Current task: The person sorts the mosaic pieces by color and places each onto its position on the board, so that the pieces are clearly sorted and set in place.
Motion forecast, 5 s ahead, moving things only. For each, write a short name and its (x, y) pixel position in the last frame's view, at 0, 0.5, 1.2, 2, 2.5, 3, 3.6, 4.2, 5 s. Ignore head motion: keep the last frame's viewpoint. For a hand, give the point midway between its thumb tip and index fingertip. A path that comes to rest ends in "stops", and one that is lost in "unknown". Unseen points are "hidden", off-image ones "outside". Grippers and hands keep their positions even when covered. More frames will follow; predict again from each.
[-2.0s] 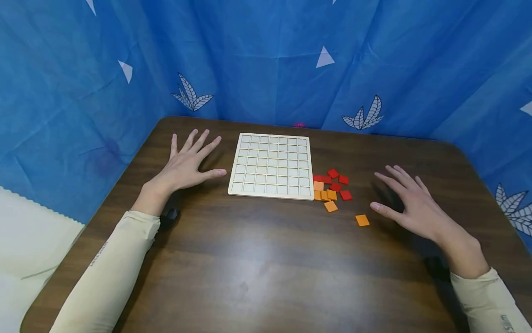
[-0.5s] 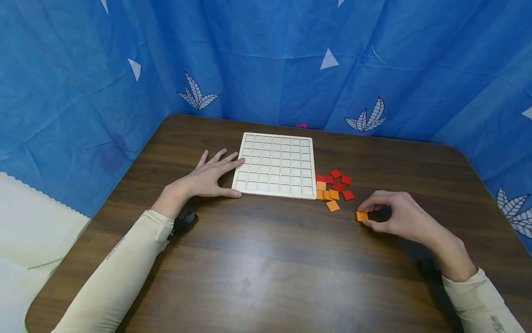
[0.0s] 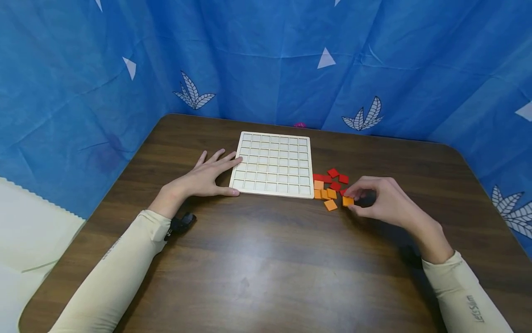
orange square tile: (348, 201) (319, 182) (287, 165) (255, 160) (251, 167) stops
right hand: (350, 204) (319, 184) (285, 168) (253, 162) (249, 168) (254, 166) (295, 170) (321, 178) (332, 196)

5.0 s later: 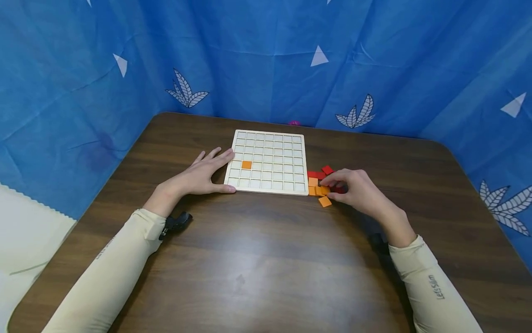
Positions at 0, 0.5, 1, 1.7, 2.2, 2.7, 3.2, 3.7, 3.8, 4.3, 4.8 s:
orange square tile: (325, 191) (325, 186) (301, 169) (271, 159) (258, 165) stops
right hand: (327, 192) (325, 188) (301, 172) (269, 160) (256, 165) (254, 166) (273, 165) (302, 173) (308, 174) (324, 186) (321, 193)

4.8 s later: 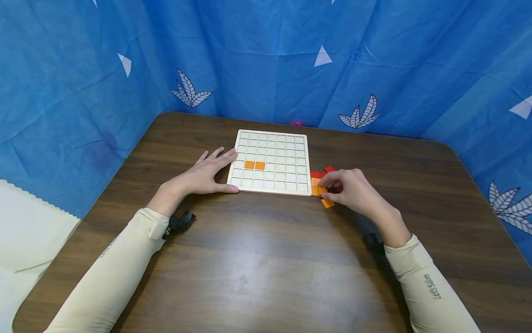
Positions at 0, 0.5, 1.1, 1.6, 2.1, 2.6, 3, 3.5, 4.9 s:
orange square tile: (322, 191) (318, 184) (289, 167) (272, 163) (270, 166) stops
orange square tile: (327, 203) (327, 203) (327, 203) (327, 203) (327, 203) (327, 203) (327, 203) (327, 203) (318, 183)
right hand: (323, 193) (316, 186) (286, 169) (270, 165) (268, 168) (275, 169) (295, 174) (327, 184) (320, 186)

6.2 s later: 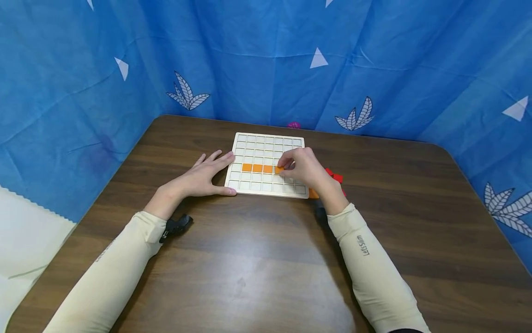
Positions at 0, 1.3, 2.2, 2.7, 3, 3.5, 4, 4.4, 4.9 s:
orange square tile: hidden hidden (314, 188) (317, 189) (319, 190) (320, 186) (301, 172) (291, 169) (288, 170)
right hand: (279, 172) (281, 174) (314, 191) (319, 191) (319, 192) (318, 189) (299, 173) (289, 170) (287, 172)

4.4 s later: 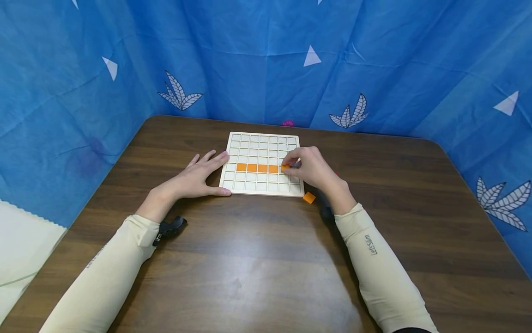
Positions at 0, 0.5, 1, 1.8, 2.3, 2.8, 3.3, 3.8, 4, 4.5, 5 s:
orange square tile: (309, 198) (309, 198) (309, 198) (309, 198) (309, 202) (310, 199) (305, 172) (295, 170) stops
right hand: (283, 170) (281, 172) (282, 173) (299, 186) (310, 202) (312, 201) (306, 174) (295, 170) (294, 172) (298, 170) (328, 171)

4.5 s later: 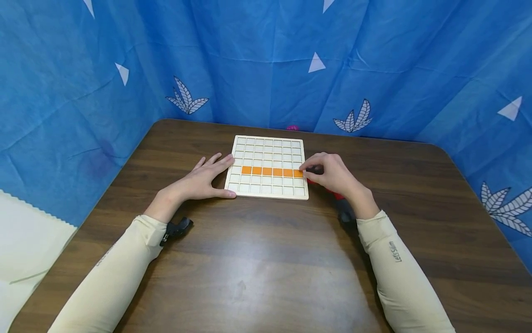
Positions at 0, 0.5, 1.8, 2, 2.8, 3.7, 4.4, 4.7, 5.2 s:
red square tile: hidden hidden (316, 174) (303, 172) (254, 172) (246, 178) stops
right hand: (303, 173) (332, 174) (313, 174) (299, 173) (248, 174) (241, 180) (281, 179) (302, 177) (312, 182)

